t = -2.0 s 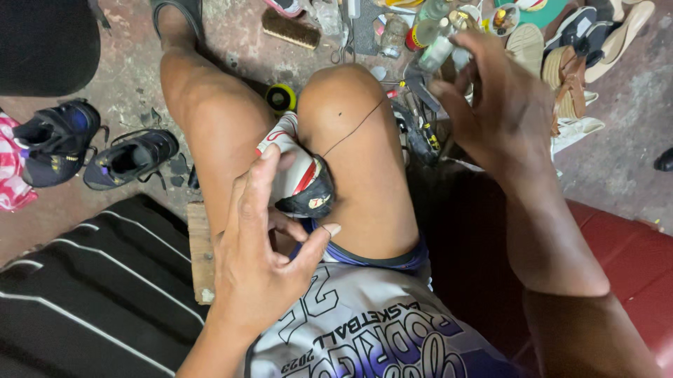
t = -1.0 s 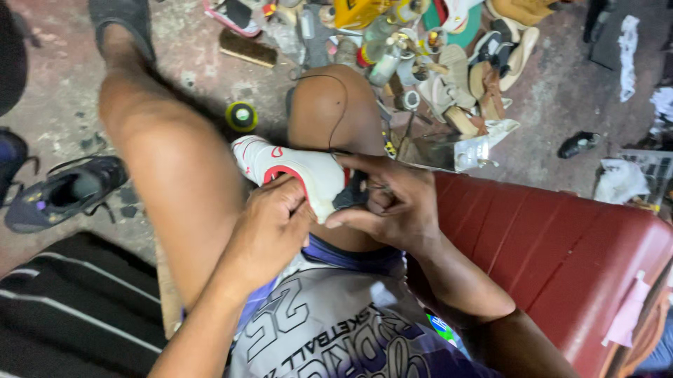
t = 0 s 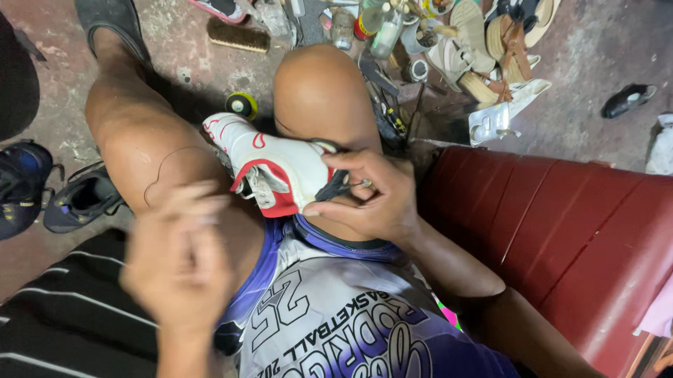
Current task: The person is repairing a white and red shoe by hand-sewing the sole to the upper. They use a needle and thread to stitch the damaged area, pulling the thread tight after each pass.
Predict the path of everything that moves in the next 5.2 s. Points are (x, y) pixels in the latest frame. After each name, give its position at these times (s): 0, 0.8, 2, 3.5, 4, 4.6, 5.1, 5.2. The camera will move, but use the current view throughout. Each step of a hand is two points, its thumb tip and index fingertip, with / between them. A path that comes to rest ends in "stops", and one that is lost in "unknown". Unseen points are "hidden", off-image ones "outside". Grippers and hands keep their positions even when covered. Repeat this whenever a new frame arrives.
white and red shoe: (279, 163) (285, 167) (274, 168) (253, 171) (241, 166) (249, 169) (272, 167) (271, 165)
stitching awl needle: (364, 184) (384, 179) (305, 157) (304, 149) (354, 125) (423, 94) (425, 170) (414, 180)
black sewing thread: (168, 161) hidden hidden hidden hidden (381, 183) (374, 213) (369, 218)
left hand: (199, 215)/(210, 200) (267, 213)/(272, 194) (288, 190)/(294, 184) (298, 236)/(295, 225) (306, 244)/(308, 233) (299, 235)/(294, 223) (307, 219)/(299, 205) (309, 222)/(300, 207)
right hand: (311, 210)/(331, 161) (335, 201)/(354, 155) (313, 163)/(287, 160) (307, 153)/(286, 146) (320, 162)/(301, 160) (422, 145)/(409, 160) (423, 188)/(418, 202) (413, 197)/(411, 213)

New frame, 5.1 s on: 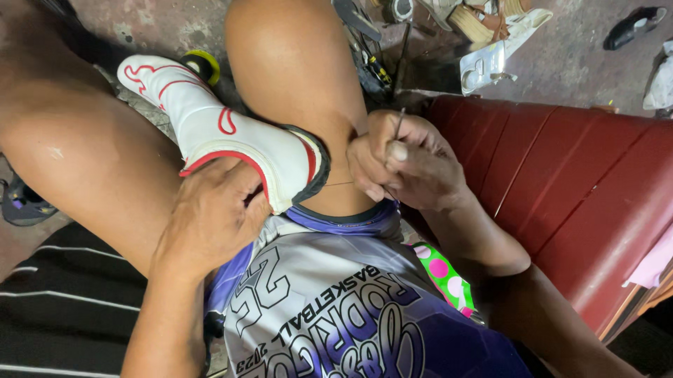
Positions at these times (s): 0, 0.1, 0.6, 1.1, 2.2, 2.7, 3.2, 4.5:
white and red shoe: (226, 136) (224, 134) (228, 134) (250, 138) (229, 140) (219, 139) (165, 135) (158, 149)
stitching awl needle: (399, 128) (386, 141) (355, 158) (404, 111) (347, 162) (314, 174) (315, 173) (311, 181)
black sewing thread: (342, 184) (337, 190) (326, 188) (344, 168) (304, 135) (296, 133) (296, 133) hidden
left hand: (274, 193)/(264, 178) (277, 196)/(265, 181) (274, 192)/(249, 191) (255, 191)/(255, 178) (209, 146)/(231, 133) (211, 152)/(232, 135) (256, 176)/(248, 183) (269, 190)/(268, 198)
right hand: (397, 149)/(393, 165) (385, 161)/(385, 179) (335, 178)/(353, 192) (386, 128)/(389, 146) (330, 162)/(317, 142) (294, 173)/(273, 153) (336, 183)/(309, 157) (333, 194)/(310, 173)

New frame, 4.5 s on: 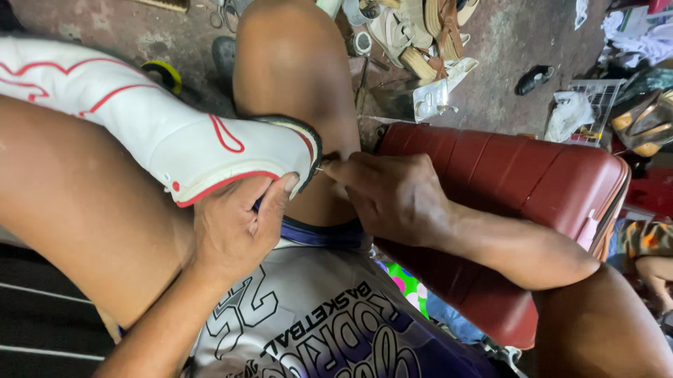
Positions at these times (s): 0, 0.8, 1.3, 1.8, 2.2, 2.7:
white and red shoe: (173, 131) (177, 128) (198, 135) (197, 139) (195, 119) (223, 139)
stitching awl needle: (328, 171) (327, 166) (359, 162) (351, 162) (344, 151) (337, 155)
left hand: (288, 179)/(282, 188) (287, 169)/(275, 181) (125, 255)/(141, 254) (284, 191)/(283, 177) (221, 227)/(240, 232) (276, 163)/(275, 174)
right hand: (347, 184)/(329, 163) (319, 170)/(321, 162) (346, 166)/(346, 166) (340, 164)/(342, 154) (347, 152)/(343, 148) (346, 166)/(335, 148)

